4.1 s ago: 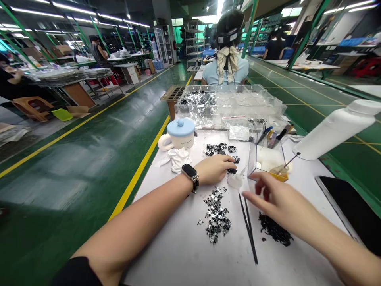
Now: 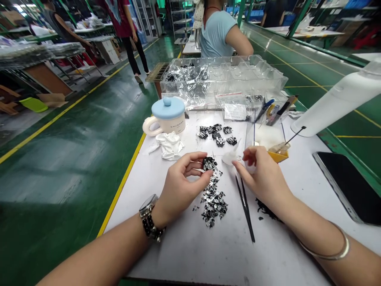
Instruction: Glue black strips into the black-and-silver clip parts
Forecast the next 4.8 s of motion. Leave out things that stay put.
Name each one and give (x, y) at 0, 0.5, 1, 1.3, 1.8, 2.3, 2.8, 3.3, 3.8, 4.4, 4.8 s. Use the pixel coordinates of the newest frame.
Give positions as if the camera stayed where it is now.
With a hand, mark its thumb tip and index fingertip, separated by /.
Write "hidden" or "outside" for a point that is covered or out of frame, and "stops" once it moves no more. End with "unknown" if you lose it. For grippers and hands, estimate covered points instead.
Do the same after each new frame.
black-and-silver clip part: (210, 164) (211, 166) (217, 174) (227, 189) (231, 194) (229, 190) (226, 188) (228, 190) (230, 191) (232, 193) (233, 195)
small silver metal piece: hidden hidden (229, 183) (241, 181) (236, 176) (242, 175) (230, 186) (234, 190) (235, 190) (237, 192) (238, 195)
left hand: (213, 171)/(207, 156) (214, 173)/(209, 157) (221, 182)/(217, 166) (229, 197)/(231, 180) (234, 205)/(234, 185) (233, 202)/(230, 183) (233, 199)/(229, 181) (234, 201)/(231, 182) (235, 201)/(230, 183) (238, 205)/(233, 184) (238, 208)/(236, 186)
right hand: (235, 164)/(241, 158) (225, 179)/(223, 181) (233, 183)/(236, 187) (242, 177)/(244, 185) (242, 181)/(238, 180) (244, 179)/(244, 176) (232, 188)/(230, 187) (239, 188)/(238, 193) (240, 188)/(241, 196) (243, 195)/(244, 199) (245, 196)/(253, 206)

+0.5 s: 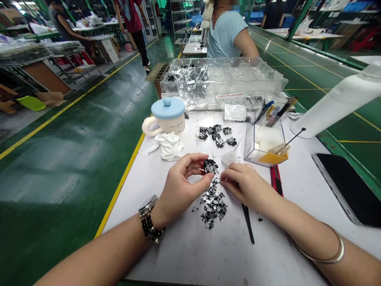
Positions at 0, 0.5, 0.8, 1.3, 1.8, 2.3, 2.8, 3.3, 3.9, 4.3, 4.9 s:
black-and-silver clip part: (211, 167) (217, 175) (227, 190) (231, 196) (228, 192) (226, 190) (228, 191) (229, 192) (231, 195) (232, 197) (237, 198)
small silver metal piece: hidden (228, 184) (241, 183) (235, 177) (241, 177) (229, 188) (234, 191) (234, 191) (237, 194) (237, 196) (241, 198)
left hand: (213, 174)/(209, 158) (220, 183)/(216, 167) (228, 199)/(231, 181) (234, 207)/(233, 187) (233, 203)/(230, 184) (233, 200)/(228, 182) (233, 203)/(230, 183) (234, 203)/(230, 184) (237, 206)/(233, 186) (238, 210)/(236, 187) (240, 212)/(240, 188)
right hand: (224, 180)/(222, 182) (232, 184)/(236, 188) (242, 179)/(244, 186) (242, 182)/(237, 181) (244, 180)/(243, 178) (231, 189)/(229, 188) (238, 190)/(237, 195) (240, 189)/(240, 197) (243, 196)/(243, 200) (245, 198)/(253, 208) (247, 200)/(255, 208)

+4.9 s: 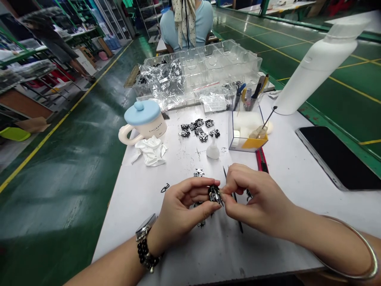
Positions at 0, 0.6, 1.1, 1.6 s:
left hand: (220, 209)/(218, 184) (220, 211)/(215, 184) (218, 208)/(209, 187) (217, 210)/(212, 186)
right hand: (227, 195)/(233, 201) (219, 190)/(220, 196) (216, 192)/(218, 195) (224, 198)/(223, 204)

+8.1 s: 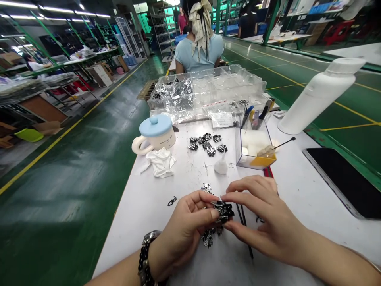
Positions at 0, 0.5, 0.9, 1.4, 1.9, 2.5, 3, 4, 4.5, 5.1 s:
black-and-silver clip part: (223, 211) (223, 214) (224, 214) (224, 212) (225, 218) (224, 216) (139, 152) (152, 158) (150, 158) (189, 187)
small curved black strip: (172, 202) (172, 202) (172, 202) (172, 202) (172, 202) (172, 202) (172, 202) (171, 208) (168, 208) (229, 197)
left hand: (225, 212)/(218, 202) (227, 214)/(217, 205) (227, 214)/(218, 204) (225, 214)/(217, 203) (227, 218)/(216, 210) (218, 219)/(216, 208) (137, 152)/(141, 148) (148, 157)/(150, 155) (147, 157)/(149, 156) (185, 188)/(194, 176)
right hand: (229, 216)/(222, 202) (228, 221)/(222, 206) (228, 220)/(220, 203) (227, 217)/(219, 201) (230, 221)/(221, 206) (227, 222)/(220, 205) (180, 205)/(177, 207) (171, 206)/(171, 209) (169, 208)/(168, 211) (232, 196)/(225, 200)

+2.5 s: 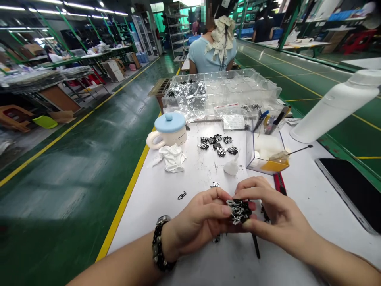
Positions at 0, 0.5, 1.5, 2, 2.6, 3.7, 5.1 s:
black-and-silver clip part: (239, 211) (161, 145) (171, 151) (169, 152) (207, 181) (237, 217) (238, 219)
small curved black strip: (182, 195) (182, 195) (180, 202) (178, 201) (246, 193) hidden (245, 218)
left hand: (235, 212)/(231, 203) (158, 145)/(163, 141) (167, 151)/(170, 148) (167, 150)/(168, 149) (204, 181)/(211, 171) (236, 214)/(241, 207) (234, 218)/(241, 208)
right hand: (240, 218)/(235, 200) (192, 199)/(189, 200) (182, 199)/(181, 202) (180, 201)/(178, 204) (251, 192)/(245, 195) unknown

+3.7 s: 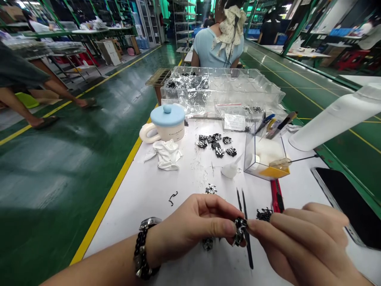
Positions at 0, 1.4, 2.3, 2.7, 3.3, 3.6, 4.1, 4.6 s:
black-and-silver clip part: (240, 231) (240, 233) (243, 246) (245, 249) (245, 250) (246, 256) (244, 256) (243, 247)
small curved black strip: hidden (247, 231) (247, 241) (248, 245) (248, 246) (249, 253) (248, 251) (246, 236)
left hand: (240, 230)/(243, 219) (238, 234)/(244, 221) (237, 254)/(241, 232) (239, 258)/(241, 236) (238, 260)/(243, 237) (238, 270)/(243, 238) (237, 269)/(246, 237) (239, 247)/(244, 231)

